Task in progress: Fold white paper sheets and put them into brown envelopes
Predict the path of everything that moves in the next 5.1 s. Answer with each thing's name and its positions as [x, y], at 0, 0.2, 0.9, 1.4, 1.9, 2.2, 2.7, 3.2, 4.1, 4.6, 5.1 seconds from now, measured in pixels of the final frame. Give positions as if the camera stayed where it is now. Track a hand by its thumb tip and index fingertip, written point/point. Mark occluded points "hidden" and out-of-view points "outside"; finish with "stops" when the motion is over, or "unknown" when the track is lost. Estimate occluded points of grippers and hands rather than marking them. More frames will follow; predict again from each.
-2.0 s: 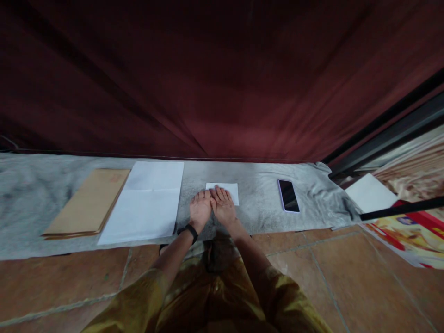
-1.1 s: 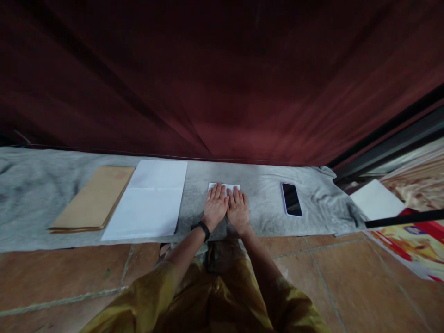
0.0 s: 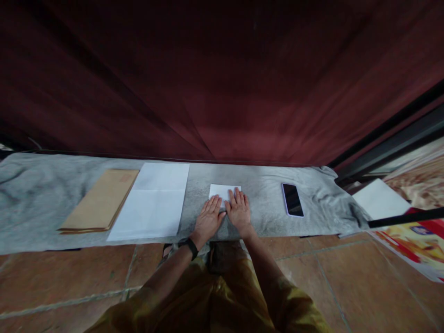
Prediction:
folded white paper sheet: [225, 196] [224, 196] [225, 196] [224, 196] [220, 201] [219, 212] [222, 207] [220, 208] [224, 216] [223, 216] [224, 222]
left hand: [223, 213]/[221, 199] [223, 215]/[220, 200] [214, 209]/[217, 202] [213, 210]/[219, 204] [197, 190]/[200, 188] [207, 199]/[208, 203] [207, 201]/[209, 204] [206, 201]/[207, 204] [213, 203]/[212, 208] [212, 201]/[210, 205] [216, 202]/[214, 207]
right hand: [226, 203]/[230, 191] [228, 203]/[231, 192] [225, 211]/[223, 201] [224, 209]/[221, 200] [231, 197]/[226, 196] [226, 202]/[221, 204] [212, 209]/[210, 198] [222, 215]/[229, 202] [237, 210]/[233, 208] [236, 212]/[233, 215] [231, 208]/[231, 209]

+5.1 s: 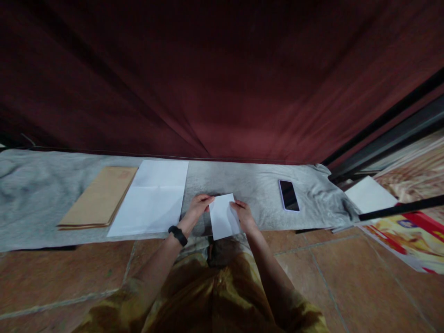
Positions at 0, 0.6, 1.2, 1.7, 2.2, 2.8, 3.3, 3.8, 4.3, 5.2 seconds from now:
folded white paper sheet: [223, 216] [219, 207] [220, 201] stops
right hand: [230, 203]/[230, 204] [234, 204]/[236, 204] [233, 206]/[234, 209] [224, 210]/[222, 200] [227, 213]/[230, 200] [228, 213]/[234, 199] [229, 212]/[235, 199] [228, 213]/[234, 200] [225, 205]/[229, 195] [233, 207]/[237, 195]

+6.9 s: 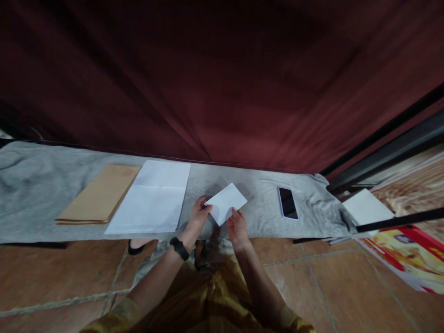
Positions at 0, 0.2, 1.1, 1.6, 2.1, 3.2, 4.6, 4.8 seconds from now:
right hand: [233, 208]/[232, 209] [236, 212]/[238, 206] [216, 215]/[217, 203] [218, 215]/[220, 203] [222, 216]/[222, 204] [222, 211]/[220, 201] [226, 212]/[228, 200] [226, 212]/[229, 200]

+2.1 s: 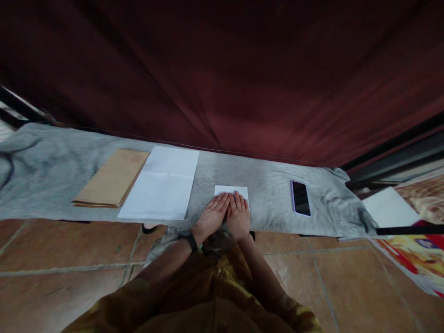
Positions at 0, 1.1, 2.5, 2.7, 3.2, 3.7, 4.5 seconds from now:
left hand: [222, 211]/[231, 199] [227, 228]/[228, 204] [228, 205]/[222, 189] [227, 205]/[220, 189] [224, 205]/[217, 189] [224, 204]/[218, 188] [217, 209]/[217, 196]
right hand: [230, 207]/[230, 195] [230, 203]/[229, 192] [234, 204]/[237, 192] [234, 204]/[238, 191] [247, 197]/[249, 189] [248, 196]/[244, 196] [246, 195]/[245, 193]

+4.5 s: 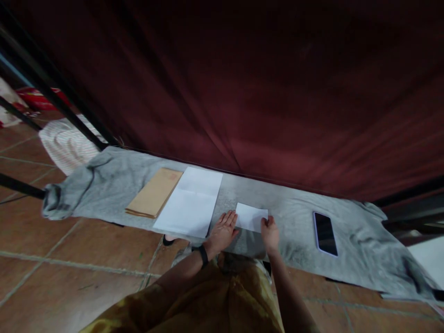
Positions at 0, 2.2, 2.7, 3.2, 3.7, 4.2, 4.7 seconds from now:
brown paper envelope: [155, 192] [147, 192] [167, 200] [188, 208] [212, 218] [209, 226] [216, 229]
left hand: [237, 232]/[237, 218] [135, 203]/[129, 205] unknown
right hand: [265, 221]/[264, 218] [262, 222]/[265, 220] [263, 222]/[266, 219] [256, 224]/[260, 215] [233, 228]/[231, 226] [234, 233]/[229, 230] [240, 232]/[238, 227]

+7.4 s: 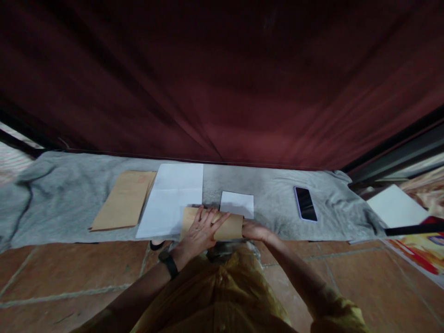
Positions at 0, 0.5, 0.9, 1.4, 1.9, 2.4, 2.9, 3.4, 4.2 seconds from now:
folded white paper sheet: [237, 204] [237, 204] [237, 204] [238, 205] [236, 204] [251, 203] [242, 212] [236, 211] [232, 208]
brown paper envelope: [212, 225] [212, 223] [210, 221] [200, 218] [198, 218] [198, 217] [198, 217] [199, 218] [204, 218]
left hand: [212, 236]/[228, 213] [209, 235]/[222, 210] [207, 234]/[218, 209] [199, 232]/[204, 204] [197, 233]/[201, 204] [198, 234]/[202, 204] [197, 233]/[203, 205] [198, 234]/[204, 206] [205, 235]/[210, 206]

